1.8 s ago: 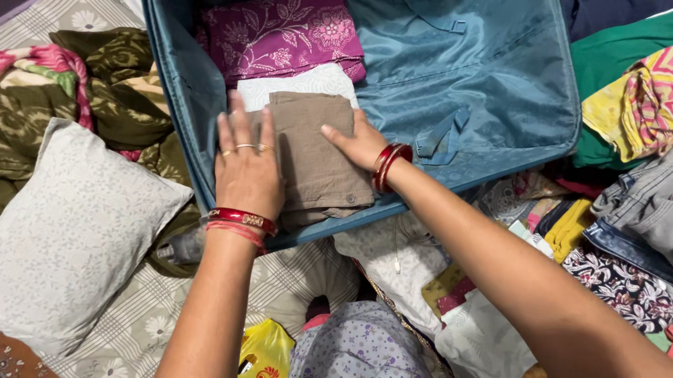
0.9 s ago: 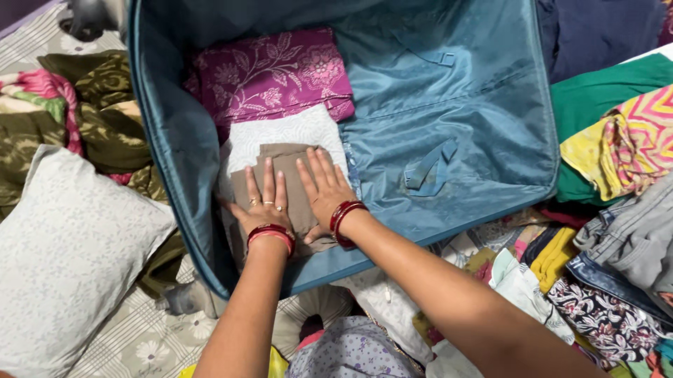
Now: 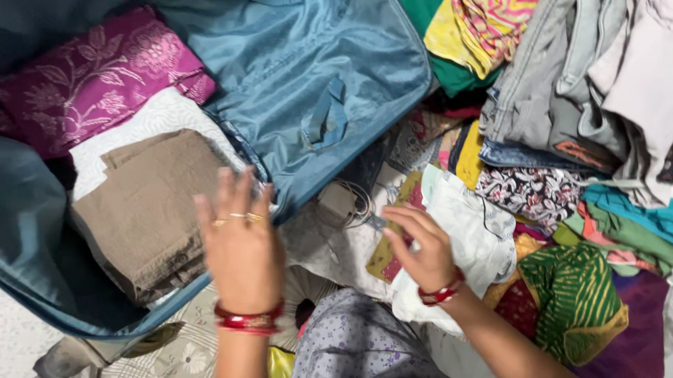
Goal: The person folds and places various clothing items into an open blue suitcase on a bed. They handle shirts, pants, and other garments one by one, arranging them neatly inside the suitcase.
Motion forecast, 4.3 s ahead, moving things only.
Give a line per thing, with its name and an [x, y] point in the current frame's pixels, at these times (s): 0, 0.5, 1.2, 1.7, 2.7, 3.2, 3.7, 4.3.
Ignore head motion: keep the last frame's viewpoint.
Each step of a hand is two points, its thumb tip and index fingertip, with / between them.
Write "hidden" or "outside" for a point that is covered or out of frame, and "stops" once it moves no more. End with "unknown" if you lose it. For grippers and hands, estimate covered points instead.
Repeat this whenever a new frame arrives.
white leaf-print shirt: [463, 236] [463, 236] [465, 250] [457, 251] [445, 254] [436, 253] [402, 232] [255, 178]
left hand: [255, 227]/[268, 189] [383, 263]/[391, 240] [431, 286]/[411, 267] [437, 264]/[420, 249] [374, 260]/[369, 247] [422, 287]/[398, 261] [400, 268]/[383, 225] [151, 223]/[106, 197]
right hand: [384, 229]/[385, 210] [397, 315]/[425, 271] [447, 298]/[441, 283] [462, 292]/[455, 284] [427, 289]/[417, 271] [459, 265]/[460, 233] [478, 219]/[475, 197] [376, 134]/[366, 103]

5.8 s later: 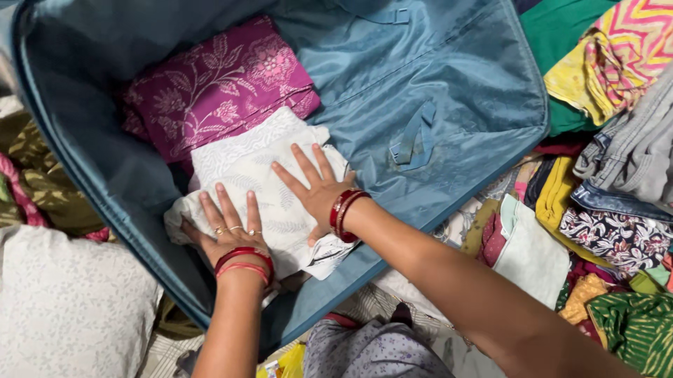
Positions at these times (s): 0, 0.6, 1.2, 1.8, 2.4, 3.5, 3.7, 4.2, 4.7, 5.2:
white leaf-print shirt: [268, 205] [212, 165] stops
pale mint folded garment: [531, 257] [531, 257] [515, 284] [508, 281] [528, 300] [286, 178] [286, 197] [301, 204] [286, 206] [286, 206]
left hand: [249, 238]/[249, 193] [310, 280]/[300, 231] [485, 324]/[447, 313] [506, 332]/[455, 327] [564, 355]/[538, 326] [202, 289]/[193, 251] [223, 274]/[189, 226] [234, 247]/[235, 204] [238, 248]/[239, 193] [246, 244]/[239, 197]
right hand: [315, 249]/[275, 167] [427, 248]/[431, 201] [560, 332]/[568, 308] [557, 328]/[553, 320] [599, 343]/[564, 321] [450, 185]/[410, 138] [384, 190]/[365, 154] [395, 175]/[385, 138] [318, 239]/[277, 178] [326, 242]/[283, 176]

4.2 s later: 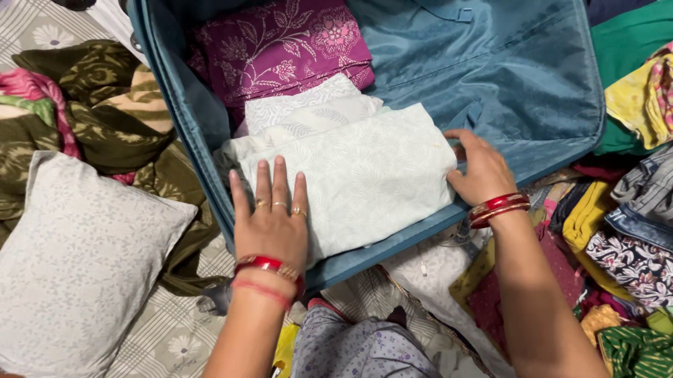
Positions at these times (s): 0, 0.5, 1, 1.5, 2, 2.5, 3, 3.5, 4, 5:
pale mint folded garment: [347, 184] [421, 159] stops
maroon dotted shirt: [515, 289] [515, 289] [515, 289] [515, 289] [593, 347] [574, 338] [600, 331] outside [551, 292] [340, 186]
left hand: [292, 210]/[299, 168] [288, 213]/[298, 159] [287, 213]/[289, 165] [485, 265]/[501, 220] [536, 333]/[518, 309] [526, 320]/[492, 305] [568, 335]/[534, 317] [574, 314]/[585, 295] [493, 349]/[470, 279] [364, 267]/[285, 254]
right hand: [453, 171]/[450, 132] [366, 219]/[340, 151] [372, 225]/[346, 151] [529, 251]/[573, 208] [562, 349]/[578, 317] [555, 364]/[579, 332] outside/[611, 342] outside outside/[590, 376] [418, 199]/[413, 204]

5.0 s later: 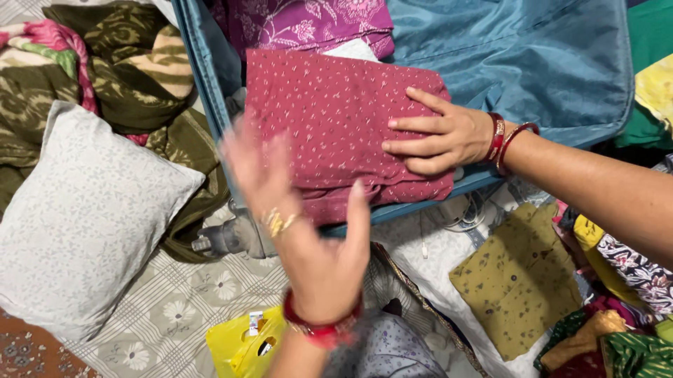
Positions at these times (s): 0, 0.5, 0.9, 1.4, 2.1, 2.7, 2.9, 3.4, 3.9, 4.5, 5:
maroon dotted shirt: [342, 136] [360, 131] [334, 138] [336, 145] stops
olive-yellow patterned shirt: [515, 278] [515, 278] [515, 278] [515, 278] [515, 278] [507, 288] [566, 311] outside [541, 366] [419, 146] [358, 135]
left hand: [356, 183]/[281, 141] [346, 73]/[280, 55] [353, 179]/[324, 86] [337, 231]/[323, 119] [424, 237]/[413, 177] [482, 321]/[463, 315] [540, 339]/[526, 321] outside outside/[593, 359] [339, 175]/[315, 81] [300, 156]/[280, 103]
right hand: [417, 156]/[411, 160] [420, 143]/[420, 146] [427, 138]/[416, 132] [365, 211]/[347, 140] [504, 250]/[519, 203] [596, 362]/[595, 337] [617, 377]/[614, 352] outside outside/[618, 285] [514, 105]/[502, 92] [415, 91]/[411, 85]

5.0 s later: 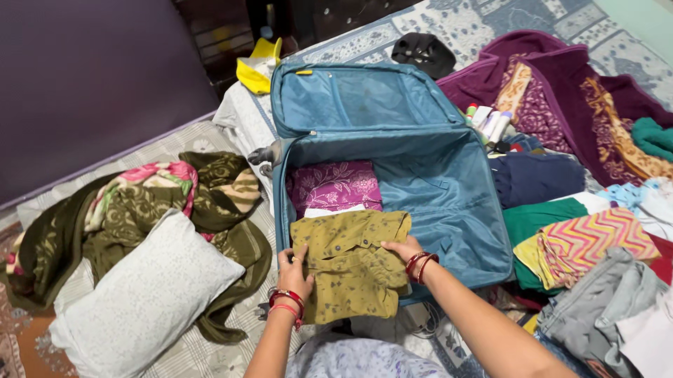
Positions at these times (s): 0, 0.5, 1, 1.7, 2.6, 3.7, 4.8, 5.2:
pale lilac folded garment: [650, 331] [650, 331] [650, 331] [650, 331] [650, 331] [616, 356] [633, 326] [621, 340]
left hand: [311, 276]/[304, 245] [322, 286]/[318, 237] [329, 274]/[339, 240] [325, 277]/[338, 247] [310, 280]/[315, 251] [663, 353]/[629, 330] [672, 332]/[631, 284] [642, 348]/[610, 315]
right hand: [382, 244]/[382, 238] [372, 239]/[392, 211] [346, 279]/[344, 235] [341, 272]/[341, 235] [344, 293]/[343, 251] outside outside outside

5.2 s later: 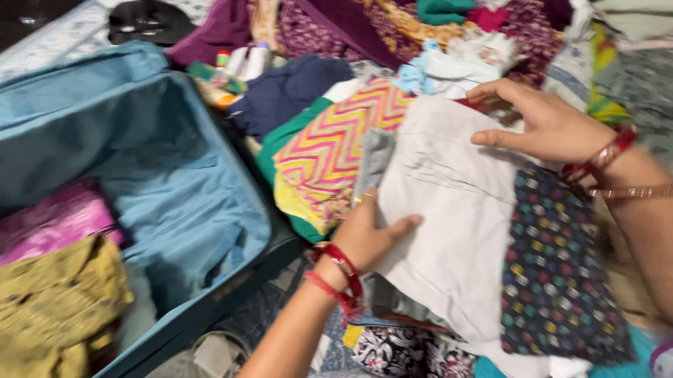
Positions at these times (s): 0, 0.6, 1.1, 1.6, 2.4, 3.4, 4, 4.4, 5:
pale lilac folded garment: [450, 215] [433, 214] [436, 196] [436, 196] [436, 196] [436, 196] [436, 196] [439, 198] [433, 209]
black cloth with colourful print: [557, 268] [557, 268] [557, 268] [506, 279] outside outside stops
small white cloth: [568, 366] [568, 366] [568, 366] [568, 366] [568, 366] [545, 256] [365, 347] [332, 360] [332, 360]
left hand: [419, 221]/[387, 196] [365, 259]/[365, 216] [308, 283]/[313, 234] [287, 316]/[297, 261] [344, 303]/[349, 254] [290, 342]/[296, 287] [308, 290]/[319, 247] [347, 241]/[359, 202] [369, 224]/[373, 192]
right hand: [476, 141]/[473, 99] [455, 198]/[470, 173] [453, 187]/[491, 155] [489, 246]/[514, 222] [384, 357]/[392, 319] [555, 260]/[560, 245] [427, 334]/[408, 318] [427, 300]/[426, 283] [489, 246]/[504, 248]

